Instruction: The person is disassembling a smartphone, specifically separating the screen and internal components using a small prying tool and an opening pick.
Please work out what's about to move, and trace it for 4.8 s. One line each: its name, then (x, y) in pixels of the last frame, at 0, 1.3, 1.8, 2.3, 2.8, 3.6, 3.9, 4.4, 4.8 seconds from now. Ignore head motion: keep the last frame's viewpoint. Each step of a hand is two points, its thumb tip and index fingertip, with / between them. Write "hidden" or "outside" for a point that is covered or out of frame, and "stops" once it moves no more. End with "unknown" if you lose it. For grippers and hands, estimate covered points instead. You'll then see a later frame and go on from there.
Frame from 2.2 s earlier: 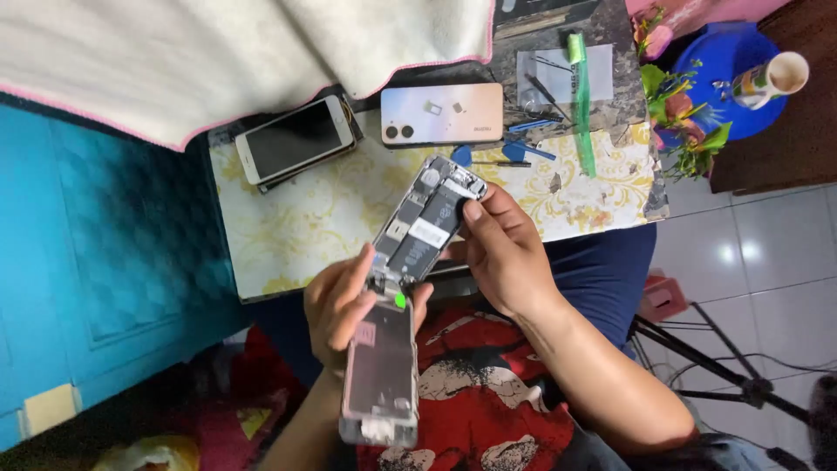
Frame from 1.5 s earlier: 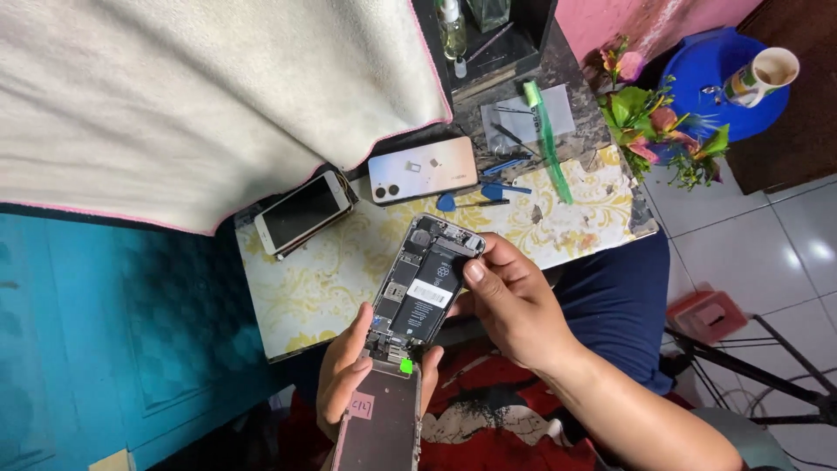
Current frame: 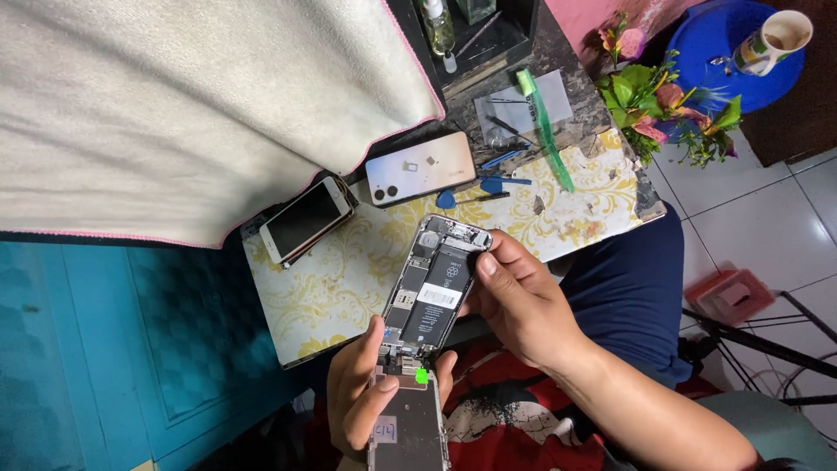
smartphone with loose black screen: (425, 314) (418, 321) (414, 322) (414, 322) (411, 294) (416, 290) (417, 301) (413, 310) (395, 298)
left hand: (459, 357)/(391, 374) (450, 358)/(383, 379) (443, 362)/(372, 378) (441, 361)/(370, 375) (430, 331)/(365, 333) (410, 327)/(366, 320) (404, 339)/(366, 335) (424, 346)/(374, 356) (389, 328)/(327, 310)
right hand: (483, 260)/(470, 262) (473, 271)/(458, 267) (466, 275)/(442, 256) (466, 275)/(444, 254) (476, 254)/(465, 244) (500, 262)/(486, 236) (493, 273)/(488, 235) (450, 244)/(463, 231) (475, 232)/(468, 218)

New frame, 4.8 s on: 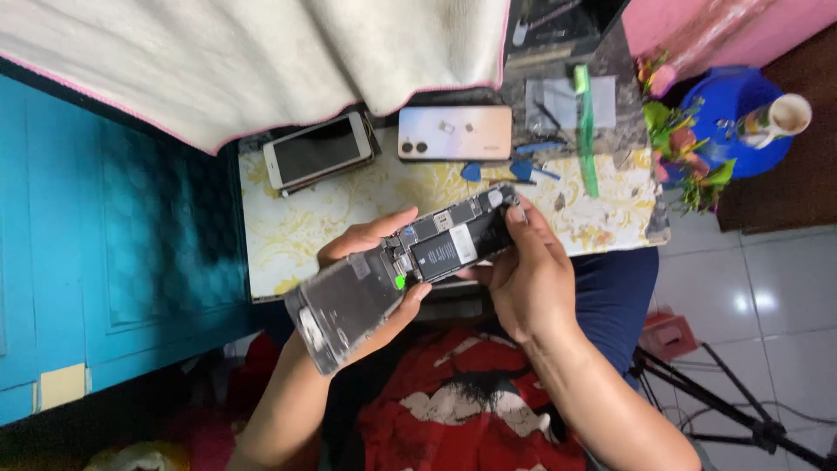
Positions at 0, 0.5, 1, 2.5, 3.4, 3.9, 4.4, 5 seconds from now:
smartphone with loose black screen: (425, 256) (398, 237) (374, 234) (344, 241) (337, 221) (356, 209) (349, 204) (344, 206)
green toothbrush: (586, 130) (586, 130) (586, 130) (586, 130) (547, 145) (451, 275) (456, 284) (452, 286)
left hand: (425, 284)/(376, 247) (358, 228)/(336, 168) (329, 212)/(334, 194) (233, 208)/(323, 160) (228, 172)/(332, 130) (251, 145)/(363, 119) (241, 144)/(347, 117) (232, 163)/(341, 122)
right hand: (513, 214)/(504, 200) (497, 241)/(461, 215) (460, 245)/(420, 227) (524, 218)/(509, 206) (591, 182)/(587, 187) (472, 268)/(518, 264) (485, 287)/(516, 279) (475, 323)/(453, 314)

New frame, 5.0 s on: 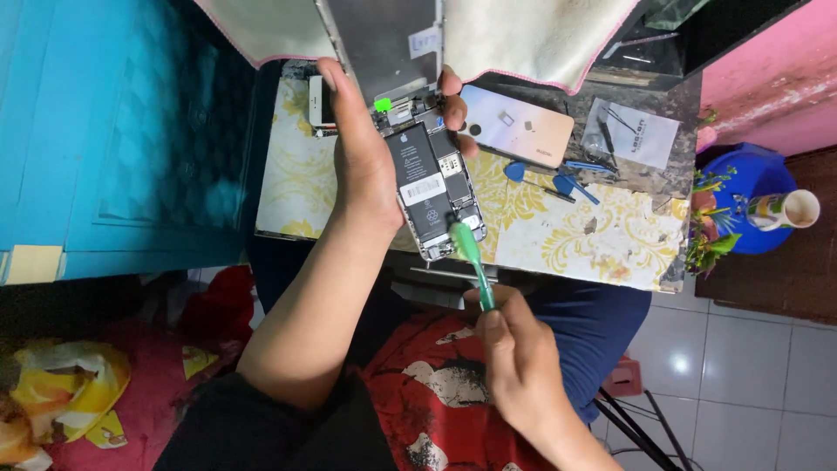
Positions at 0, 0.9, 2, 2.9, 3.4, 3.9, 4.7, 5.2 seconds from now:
smartphone with loose black screen: (415, 157) (400, 139) (405, 128) (407, 133) (408, 135) (401, 143) (394, 151) (381, 147)
green toothbrush: (480, 272) (452, 275) (459, 270) (470, 277) (461, 289) (459, 277) (549, 222) (600, 177)
left hand: (318, 72)/(440, 68) (294, 58)/(412, 57) (307, 36)/(411, 29) (306, 38)/(414, 23) (312, 45)/(424, 32) (303, 54)/(412, 44) (301, 82)/(410, 55) (275, 54)/(403, 44)
right hand: (496, 315)/(470, 299) (466, 321)/(464, 274) (476, 308)/(470, 265) (488, 314)/(482, 271) (490, 322)/(470, 285) (486, 317)/(477, 276) (562, 259)/(556, 231) (609, 204)/(622, 188)

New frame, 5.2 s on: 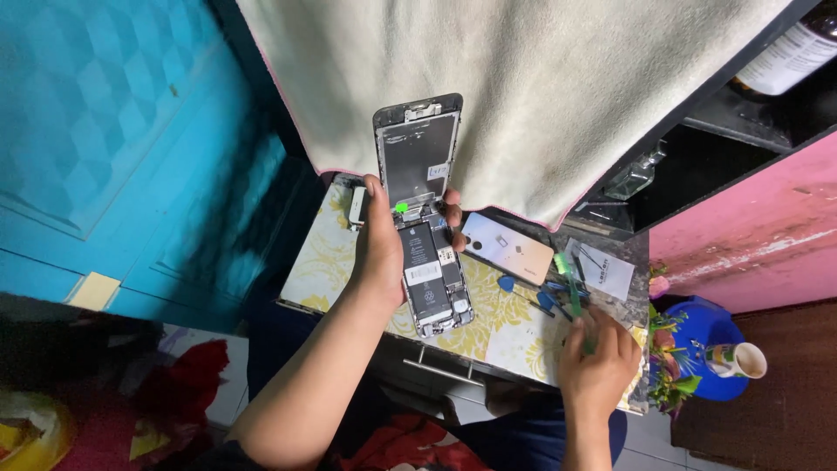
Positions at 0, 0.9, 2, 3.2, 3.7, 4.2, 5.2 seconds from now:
smartphone with loose black screen: (420, 245) (429, 220) (434, 273) (433, 272) (433, 274) (450, 293) (413, 251)
left hand: (365, 176)/(446, 184) (368, 140)/(455, 148) (368, 206)/(449, 214) (367, 204)/(452, 213) (369, 205)/(455, 216) (401, 213)/(480, 238) (340, 190)/(433, 191)
right hand: (582, 323)/(592, 311) (583, 327)/(593, 320) (499, 333)/(441, 344) (499, 339)/(436, 355) (501, 339)/(437, 341) (461, 275)/(497, 219) (449, 332)/(437, 334)

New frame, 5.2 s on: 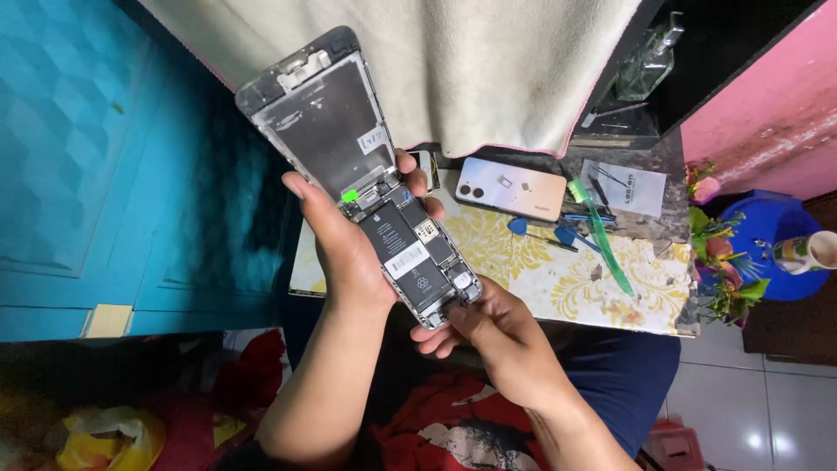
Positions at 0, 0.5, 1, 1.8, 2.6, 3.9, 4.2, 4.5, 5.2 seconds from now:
smartphone with loose black screen: (390, 230) (386, 236) (387, 235) (390, 238) (458, 278) (454, 279) (446, 281) (441, 280) (446, 307)
left hand: (281, 187)/(393, 160) (274, 205)/(390, 159) (278, 201)/(392, 163) (283, 206)/(387, 165) (408, 218)/(479, 224) (376, 225)/(435, 207) (384, 281)/(438, 229) (371, 330)/(445, 232) (392, 422)/(450, 262)
right hand: (453, 306)/(443, 308) (462, 307)/(444, 306) (437, 316)/(444, 296) (480, 288)/(474, 320) (493, 200)/(519, 118) (509, 331)/(476, 292) (459, 345)/(474, 282) (458, 332)/(475, 282) (469, 337)/(484, 295)

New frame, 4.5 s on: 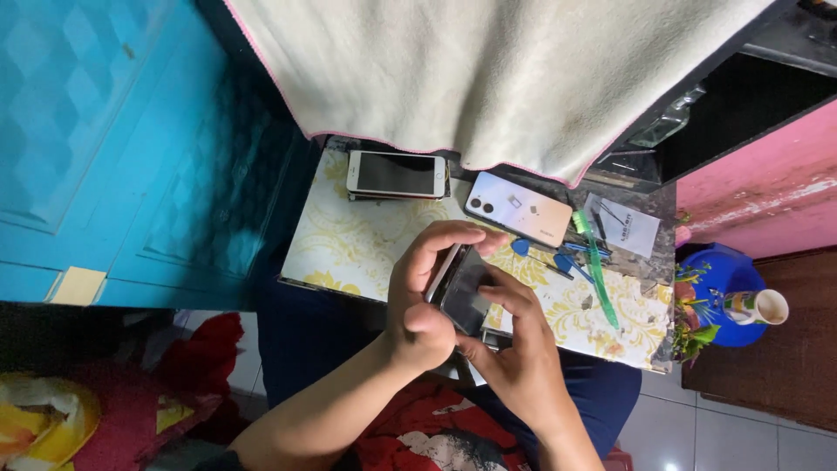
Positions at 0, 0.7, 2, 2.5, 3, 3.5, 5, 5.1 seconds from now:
smartphone with loose black screen: (462, 288) (467, 315) (473, 288) (474, 310) (480, 336) (476, 337) (478, 328) (477, 329)
left hand: (415, 333)/(482, 242) (436, 432)/(499, 274) (447, 302)/(464, 229) (475, 376)/(488, 258) (485, 402)/(499, 284) (483, 394)/(502, 288) (460, 388)/(473, 268) (455, 388)/(476, 268)
right hand: (460, 340)/(485, 293) (470, 347)/(492, 307) (454, 346)/(491, 291) (462, 366)/(496, 310) (458, 370)/(497, 323) (467, 381)/(493, 326) (473, 396)/(485, 336) (476, 393)/(485, 338)

